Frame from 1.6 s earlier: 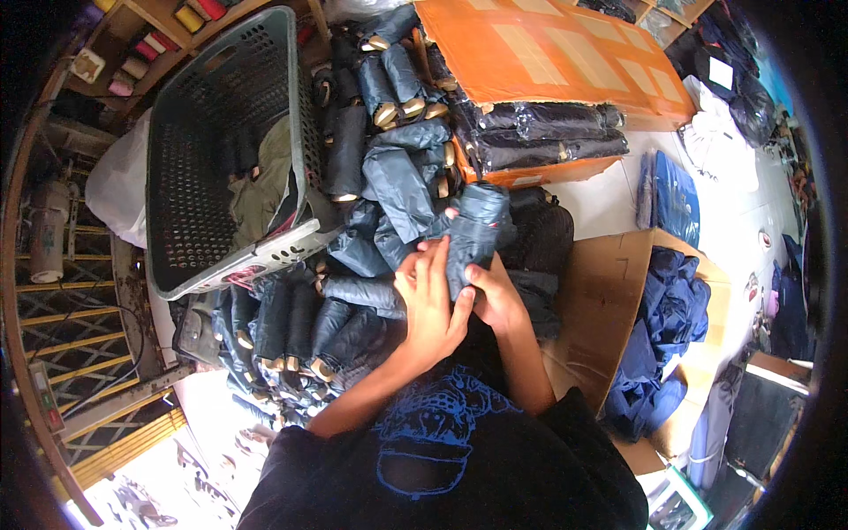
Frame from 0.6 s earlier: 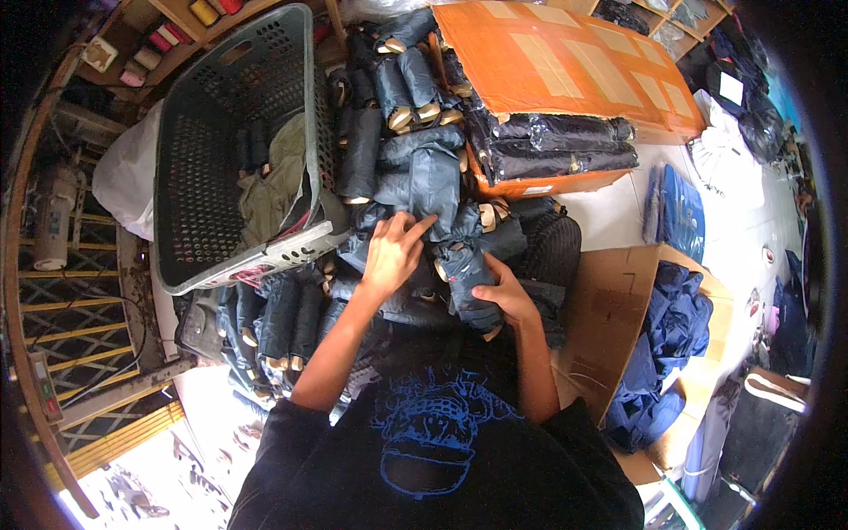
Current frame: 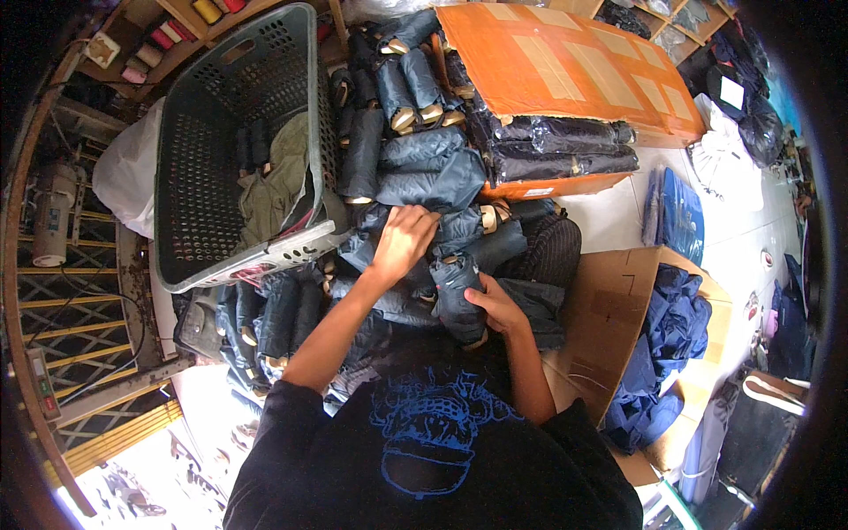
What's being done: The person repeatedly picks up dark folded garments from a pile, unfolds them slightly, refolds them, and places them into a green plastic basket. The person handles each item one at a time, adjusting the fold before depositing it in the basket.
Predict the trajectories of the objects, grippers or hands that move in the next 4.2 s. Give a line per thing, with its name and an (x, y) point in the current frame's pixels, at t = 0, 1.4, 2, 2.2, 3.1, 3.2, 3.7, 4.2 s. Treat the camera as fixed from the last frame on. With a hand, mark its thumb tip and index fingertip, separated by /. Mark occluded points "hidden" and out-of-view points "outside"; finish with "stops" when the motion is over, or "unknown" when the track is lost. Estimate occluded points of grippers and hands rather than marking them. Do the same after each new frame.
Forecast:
folded dark blue umbrella: (458, 297) (475, 312) (460, 307) (465, 306) (469, 318) (470, 321) (453, 299) (456, 285)
dark blue umbrella sleeve: (454, 183) (403, 241) (400, 250) (369, 257) (410, 251) (394, 231) (400, 245) (395, 252)
left hand: (437, 229)/(438, 215) (436, 287)/(423, 248) (411, 277)/(420, 257) (424, 285)/(435, 263) (409, 272)/(401, 269) (408, 259)/(392, 268) (409, 278)/(398, 266) (424, 289)/(413, 285)
right hand: (463, 290)/(447, 279) (497, 304)/(456, 297) (453, 327)/(456, 260) (457, 327)/(454, 267) (470, 345)/(456, 271) (480, 351)/(456, 275) (452, 324)/(445, 266) (453, 304)/(454, 251)

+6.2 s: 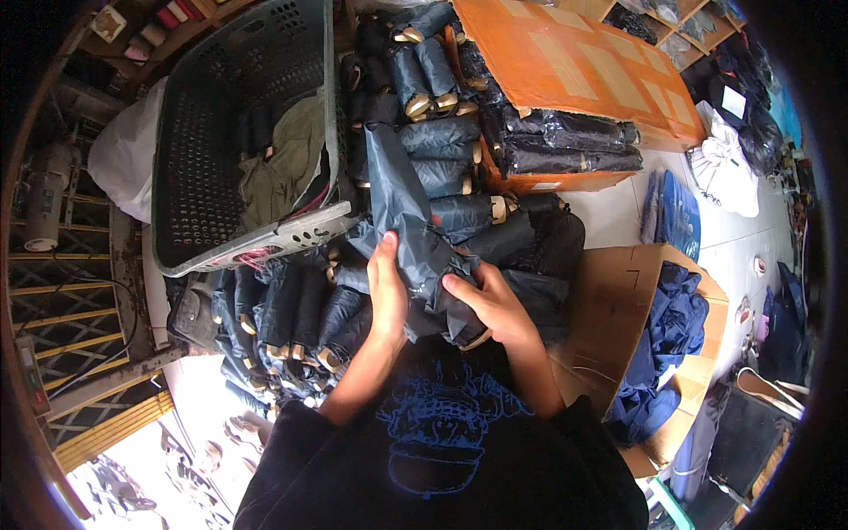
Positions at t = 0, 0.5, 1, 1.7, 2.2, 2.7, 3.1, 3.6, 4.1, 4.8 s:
folded dark blue umbrella: (444, 285) (435, 278) (434, 277) (434, 278) (426, 278) (423, 272) (418, 255) (397, 238) (402, 228) (329, 265)
dark blue umbrella sleeve: (398, 196) (384, 185) (374, 195) (400, 191) (392, 209) (387, 223) (393, 205) (359, 193) (395, 215) (321, 258)
left hand: (386, 233)/(419, 225) (388, 235)/(406, 213) (397, 242)/(429, 219) (430, 245)/(439, 237) (415, 233)/(413, 236) (427, 255)/(433, 245) (431, 239)/(436, 213) (398, 230)/(411, 196) (454, 271)/(439, 245) (384, 303)/(370, 288)
right hand: (442, 280)/(440, 259) (434, 290)/(450, 240) (431, 282)/(455, 248) (430, 274)/(435, 246) (435, 270)/(420, 287) (439, 267)/(431, 262) (436, 269)/(434, 277) (419, 285)/(420, 253) (416, 276)/(431, 252) (397, 315)/(401, 283)

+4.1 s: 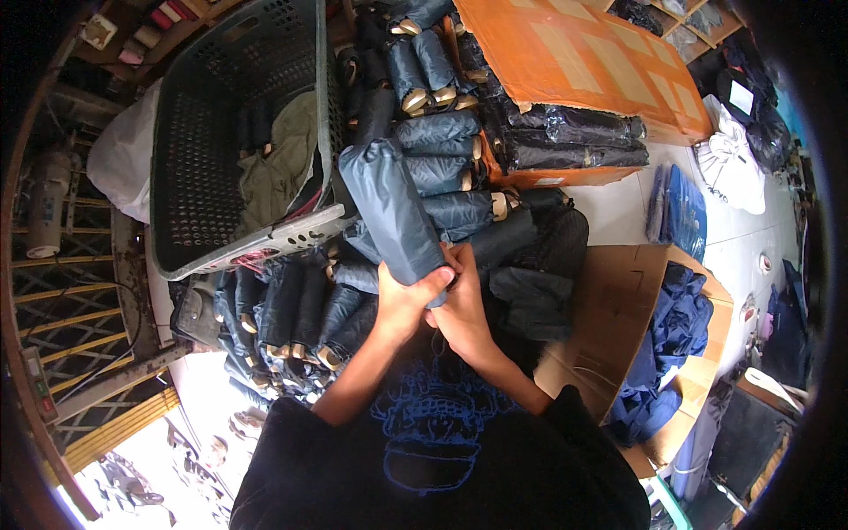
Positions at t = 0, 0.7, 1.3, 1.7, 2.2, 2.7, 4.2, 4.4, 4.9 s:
folded dark blue umbrella: (400, 228) (327, 265) hidden hidden hidden hidden hidden hidden hidden
dark blue umbrella sleeve: (392, 215) (319, 258) hidden hidden hidden hidden hidden hidden hidden
folded dark blue umbrella: (261, 126) (261, 126) (261, 126) (261, 126) (261, 126) (267, 128) (522, 227) (531, 235) (481, 247)
dark blue umbrella sleeve: hidden (531, 295) (517, 258) (352, 223) (404, 130) (434, 143) (493, 163) stops
left hand: (451, 273)/(438, 245) (382, 303)/(368, 288) (325, 335)/(306, 299) (354, 188)/(363, 180) (246, 98)/(245, 101) (280, 144)/(263, 145) (410, 213)/(450, 205) (445, 202)/(477, 201) (452, 186)/(446, 183)
right hand: (414, 277)/(430, 252) (396, 314)/(400, 283) (543, 258)/(553, 256) (422, 245)/(432, 234) (458, 166)/(454, 169) (483, 184)/(485, 165) (587, 272)/(530, 187) (568, 223)/(520, 195) (484, 238)/(472, 231)

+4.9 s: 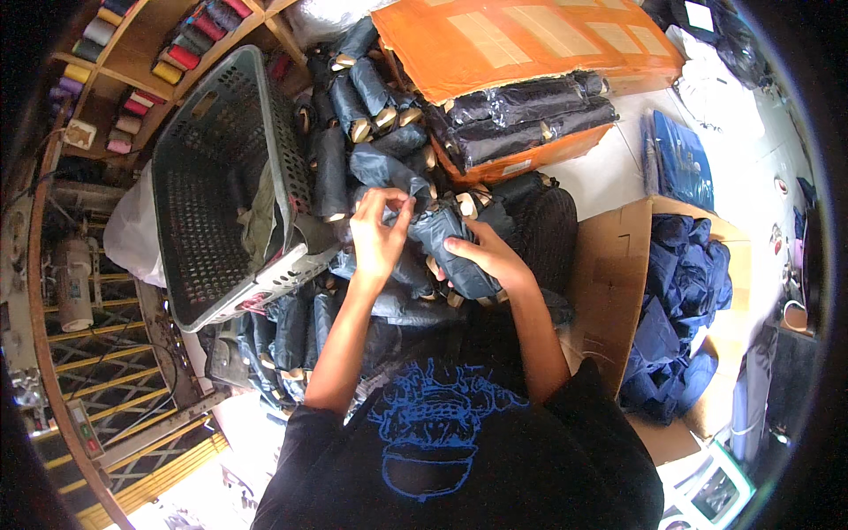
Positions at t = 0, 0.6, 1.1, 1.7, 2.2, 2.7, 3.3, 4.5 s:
folded dark blue umbrella: (454, 252) (444, 256) (453, 263) (488, 256) (466, 278) (462, 274) (459, 268) (432, 267)
dark blue umbrella sleeve: (388, 172) (388, 172) (388, 172) (389, 226) (376, 215) (334, 246) (324, 255) (305, 238)
left hand: (409, 201)/(401, 200) (399, 247)/(401, 232) (411, 254)/(401, 236) (441, 275)/(431, 258) (414, 252)/(406, 249) (415, 270)/(407, 264) (422, 273)/(418, 270) (391, 254)/(385, 249)
right hand: (446, 243)/(439, 238) (434, 275)/(428, 227) (436, 283)/(438, 233) (471, 253)/(472, 223) (454, 296)/(449, 251) (453, 294)/(443, 243) (447, 292)/(441, 249) (415, 286)/(412, 220)

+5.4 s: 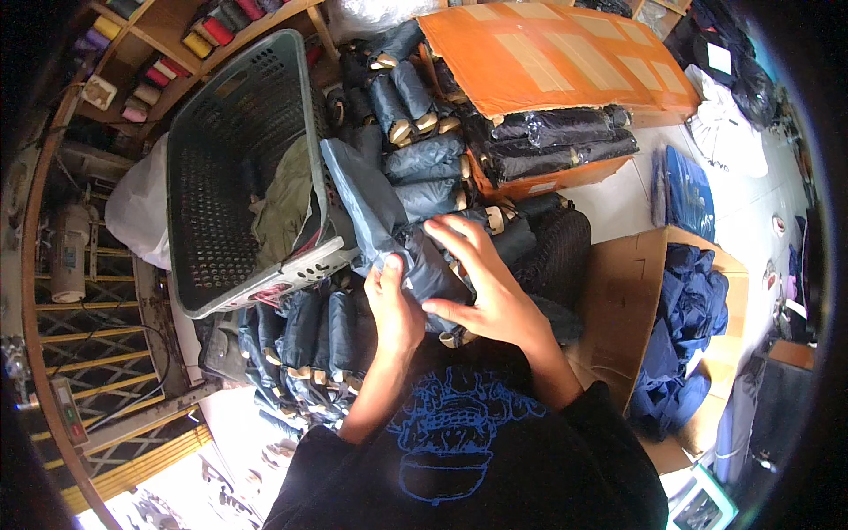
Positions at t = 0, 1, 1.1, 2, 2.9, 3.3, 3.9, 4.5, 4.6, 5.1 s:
folded dark blue umbrella: (432, 281) (421, 338) (419, 350) (416, 360) (420, 356) (420, 357) (420, 357) (418, 358) (419, 359) (410, 357)
dark blue umbrella sleeve: (366, 201) (402, 249) (400, 265) (395, 278) (415, 273) (404, 274) (408, 277) (424, 281) stops
left hand: (379, 257)/(401, 241) (392, 308)/(421, 295) (390, 325)/(419, 309) (397, 333)/(398, 310) (408, 333)/(408, 312) (407, 340)/(403, 316) (414, 340)/(410, 314) (411, 337)/(409, 307) (412, 334)/(403, 304) (377, 327)/(396, 303)
right hand: (431, 307)/(429, 234) (437, 293)/(431, 287) (430, 307)/(425, 299) (404, 335)/(410, 307) (420, 315)/(420, 312) (419, 328)/(421, 312) (422, 324)/(424, 310) (429, 323)/(431, 320) (428, 321)/(430, 320) (424, 331)/(409, 327)

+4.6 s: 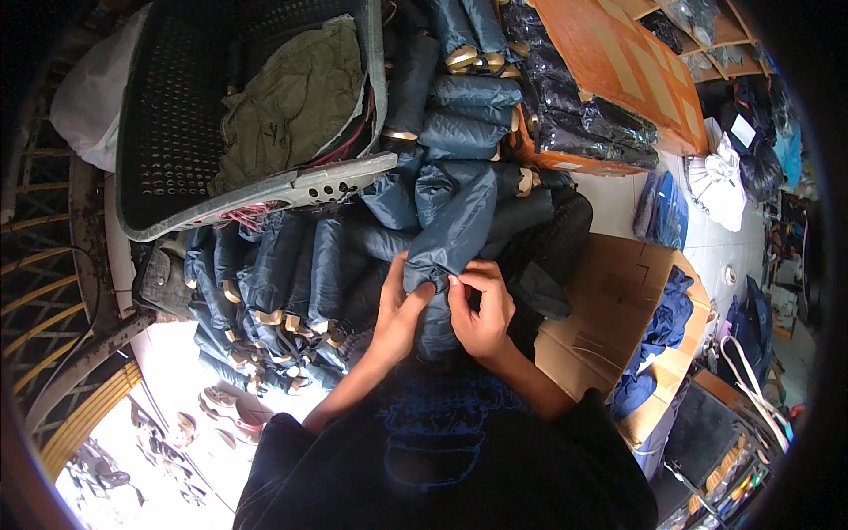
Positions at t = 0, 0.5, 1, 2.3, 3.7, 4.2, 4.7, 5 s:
folded dark blue umbrella: (435, 318) (430, 316) (434, 316) (420, 274) (440, 221) (439, 209) (434, 199) (343, 248)
dark blue umbrella sleeve: (454, 231) (456, 229) (433, 221) (389, 198) (408, 165) (422, 180) (429, 185) (347, 241)
left hand: (429, 288)/(417, 249) (397, 275)/(417, 248) (428, 293)/(414, 264) (440, 262)/(441, 247) (453, 214)/(434, 166) (489, 245)/(468, 206) (499, 273)/(481, 233) (352, 299)/(331, 248)
right hand: (454, 277)/(462, 277) (447, 287)/(437, 282) (438, 287)/(460, 250) (422, 302)/(412, 283) (472, 247)/(461, 232) (459, 259)/(471, 231) (447, 270)/(443, 220) (497, 283)/(504, 261)

